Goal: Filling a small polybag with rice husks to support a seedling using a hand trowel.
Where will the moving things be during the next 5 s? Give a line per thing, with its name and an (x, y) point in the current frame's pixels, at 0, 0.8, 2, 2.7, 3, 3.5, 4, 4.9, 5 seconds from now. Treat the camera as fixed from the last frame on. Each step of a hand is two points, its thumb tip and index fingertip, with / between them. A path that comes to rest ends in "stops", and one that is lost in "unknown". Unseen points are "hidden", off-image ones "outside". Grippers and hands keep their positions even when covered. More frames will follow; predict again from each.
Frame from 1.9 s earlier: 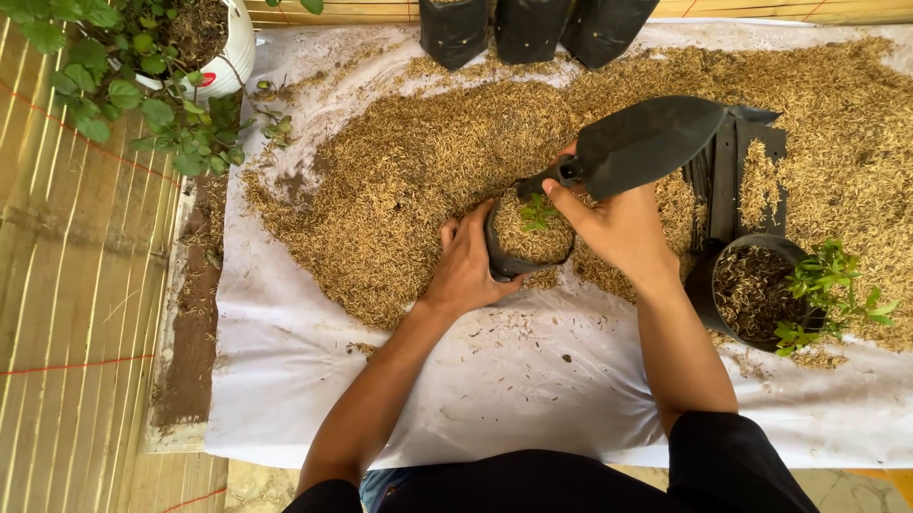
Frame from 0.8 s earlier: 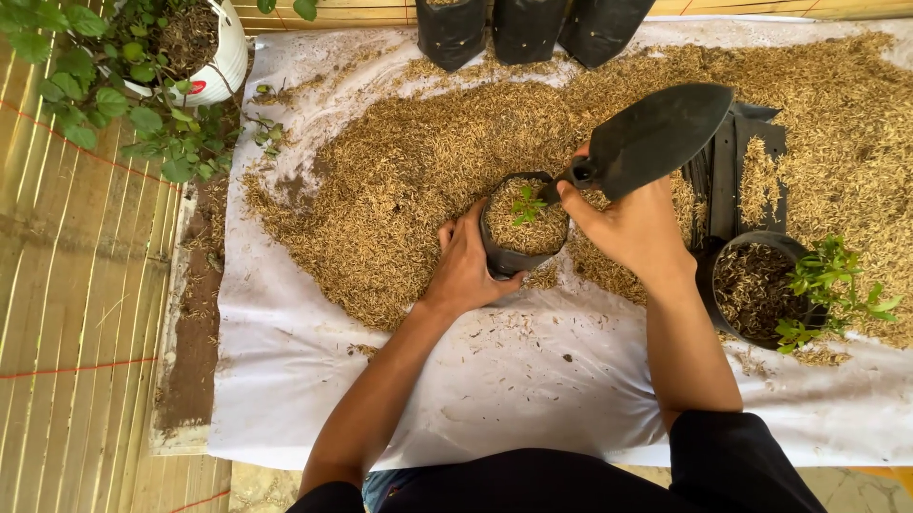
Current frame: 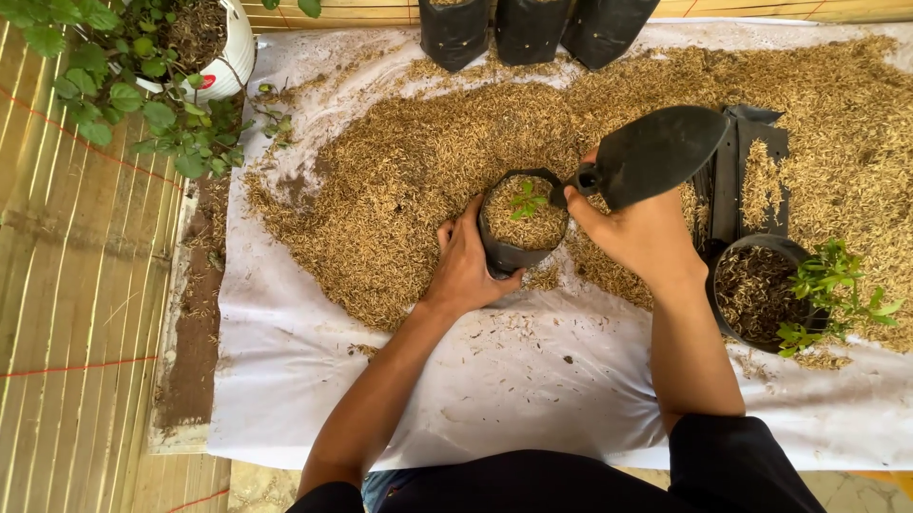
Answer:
black hand trowel: (638, 160) (631, 158) (655, 152) (582, 192) (576, 169) (619, 136) (606, 115) (629, 146) (644, 142)
right hand: (576, 194)/(575, 178) (568, 197)/(567, 179) (581, 180)/(587, 165) (617, 216)/(610, 192) (607, 197)/(598, 176) (642, 170)/(659, 140) (551, 177)/(555, 151) (567, 172)/(571, 155) (577, 176)/(581, 157)

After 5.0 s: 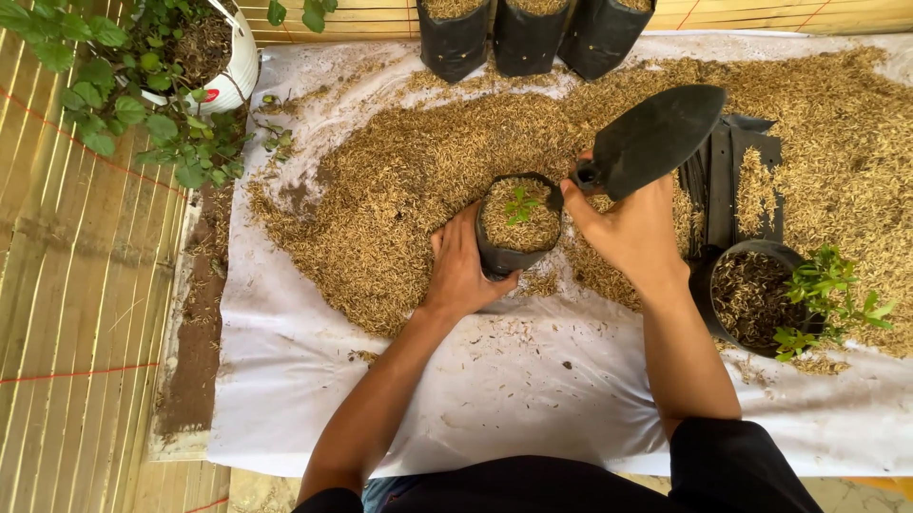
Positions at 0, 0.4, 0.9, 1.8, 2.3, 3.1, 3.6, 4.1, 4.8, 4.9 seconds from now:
black hand trowel: (636, 148) (598, 175) (588, 82) (544, 69) (497, 97) (449, 96) (519, 82) (460, 96) (543, 87) (561, 82)
right hand: (572, 182)/(576, 163) (552, 217)/(551, 195) (634, 99)/(620, 63) (583, 88)/(570, 64) (521, 113)/(508, 100) (478, 119)/(467, 109) (555, 93)/(539, 80) (493, 112)/(483, 100) (586, 105)/(566, 84) (609, 92)/(590, 65)

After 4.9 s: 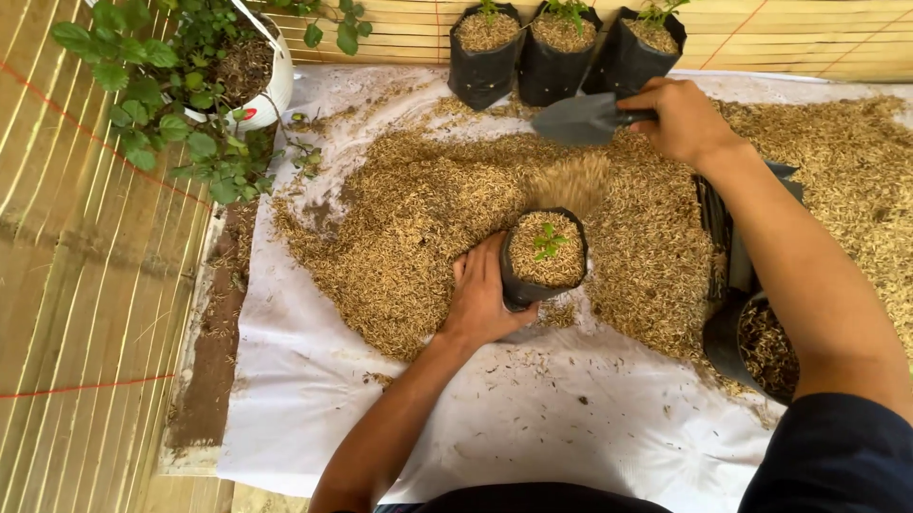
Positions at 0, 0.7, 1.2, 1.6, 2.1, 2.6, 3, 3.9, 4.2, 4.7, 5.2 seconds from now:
black hand trowel: (591, 118) (571, 127) (515, 135) (576, 134) (595, 205) (608, 287) (612, 278) (622, 254) stops
small black polybag with seedling: (544, 255) (543, 256) (543, 254) (542, 255) (541, 262) (549, 263) (549, 262) (549, 258) (548, 256) (546, 257) (538, 232)
left hand: (542, 311)/(501, 235) (542, 311)/(499, 235) (535, 309)/(503, 234) (537, 313)/(498, 231) (537, 313)/(502, 237) (566, 315)/(541, 229) (555, 320)/(539, 238) (546, 311)/(540, 278) (537, 300)/(531, 262) (548, 308)/(499, 238) (536, 286)/(489, 213)
right hand: (639, 131)/(620, 103) (612, 147)/(593, 124) (543, 151)/(532, 141) (610, 148)/(602, 133) (638, 230)/(633, 201) (618, 268)/(606, 240) (595, 288)/(564, 251) (593, 286)/(568, 260) (599, 281)/(572, 252) (563, 312)/(578, 234) (508, 291)/(562, 194)

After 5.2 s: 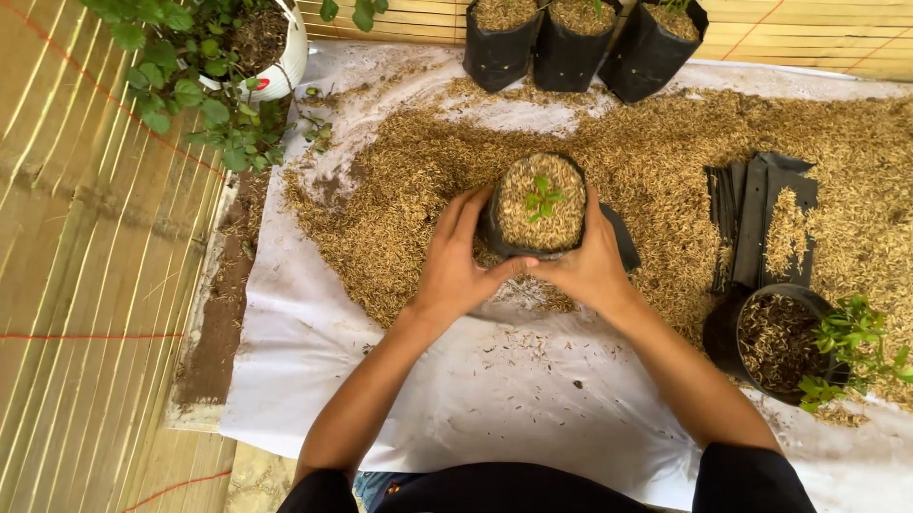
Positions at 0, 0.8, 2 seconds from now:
small black polybag with seedling: (539, 207) (419, 45) (450, 50)
left hand: (536, 262)/(493, 188) (523, 285)/(519, 270) (536, 293)/(532, 255)
right hand: (508, 266)/(568, 173) (410, 86)/(451, 35) (542, 277)/(549, 237)

